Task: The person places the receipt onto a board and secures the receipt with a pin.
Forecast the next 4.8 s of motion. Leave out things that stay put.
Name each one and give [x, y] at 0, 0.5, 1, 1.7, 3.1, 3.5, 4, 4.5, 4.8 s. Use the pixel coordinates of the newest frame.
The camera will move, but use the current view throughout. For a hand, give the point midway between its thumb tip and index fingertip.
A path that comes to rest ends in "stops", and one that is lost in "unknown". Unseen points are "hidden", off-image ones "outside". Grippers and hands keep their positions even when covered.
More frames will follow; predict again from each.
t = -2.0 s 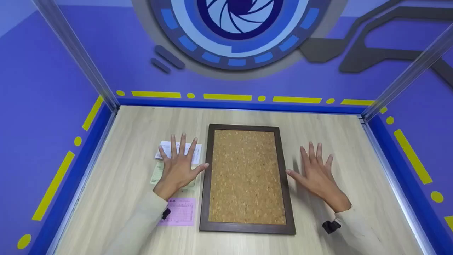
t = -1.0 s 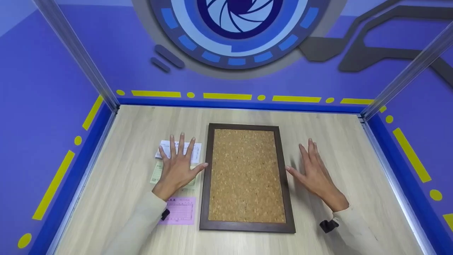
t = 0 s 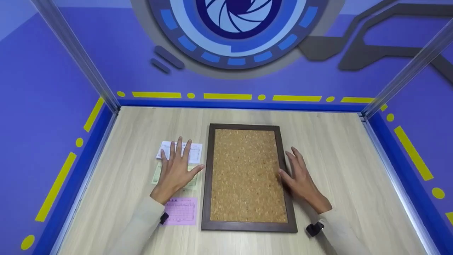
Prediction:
left hand: [200, 156] [196, 157] [193, 157] [187, 159] [166, 165] [163, 167] [162, 171] [161, 168] [161, 166]

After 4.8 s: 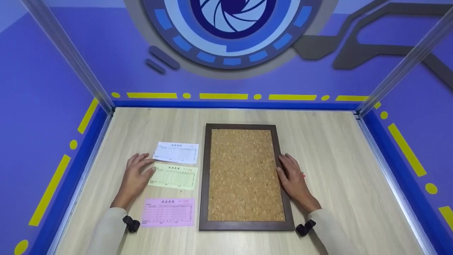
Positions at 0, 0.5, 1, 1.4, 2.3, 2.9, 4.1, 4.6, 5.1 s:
green paper receipt: [173, 176] [173, 176] [172, 176] [171, 175] [168, 174] [170, 173] [171, 167] [174, 164] [177, 163]

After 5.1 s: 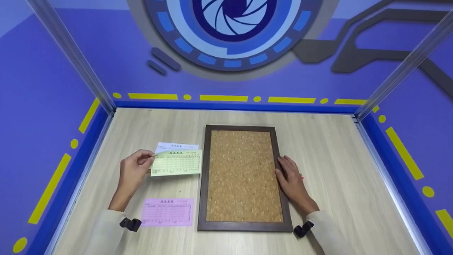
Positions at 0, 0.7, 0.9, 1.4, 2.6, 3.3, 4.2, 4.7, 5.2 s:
green paper receipt: [176, 163] [182, 160] [184, 159] [189, 158] [202, 161] [209, 159] [218, 158] [221, 159] [224, 159]
left hand: [158, 160] [163, 157] [164, 156] [169, 155] [183, 156] [189, 154] [198, 153] [201, 153] [203, 154]
right hand: [279, 166] [279, 166] [279, 166] [277, 163] [258, 160] [246, 165] [242, 167] [245, 169] [248, 171]

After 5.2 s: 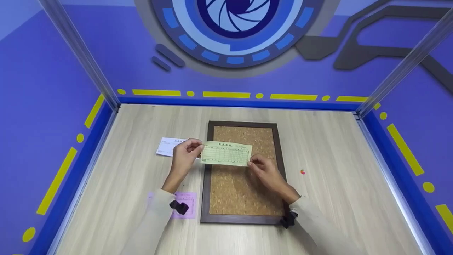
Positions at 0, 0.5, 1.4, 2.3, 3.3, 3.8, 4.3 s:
green paper receipt: [226, 154] [229, 155] [232, 154] [239, 154] [242, 150] [243, 147] [244, 145]
left hand: [206, 149] [209, 150] [212, 148] [219, 149] [223, 144] [225, 141] [226, 140]
right hand: [250, 165] [253, 166] [256, 165] [263, 165] [266, 161] [266, 158] [266, 156]

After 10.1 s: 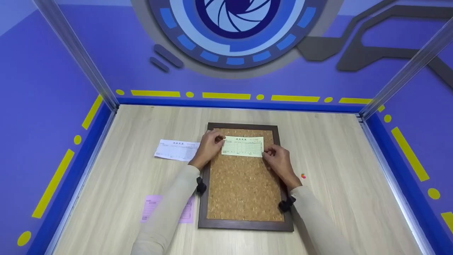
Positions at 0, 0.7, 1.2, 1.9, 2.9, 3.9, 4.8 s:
right hand: [266, 155] [266, 155] [267, 155] [270, 155] [296, 163] [304, 174] [306, 181]

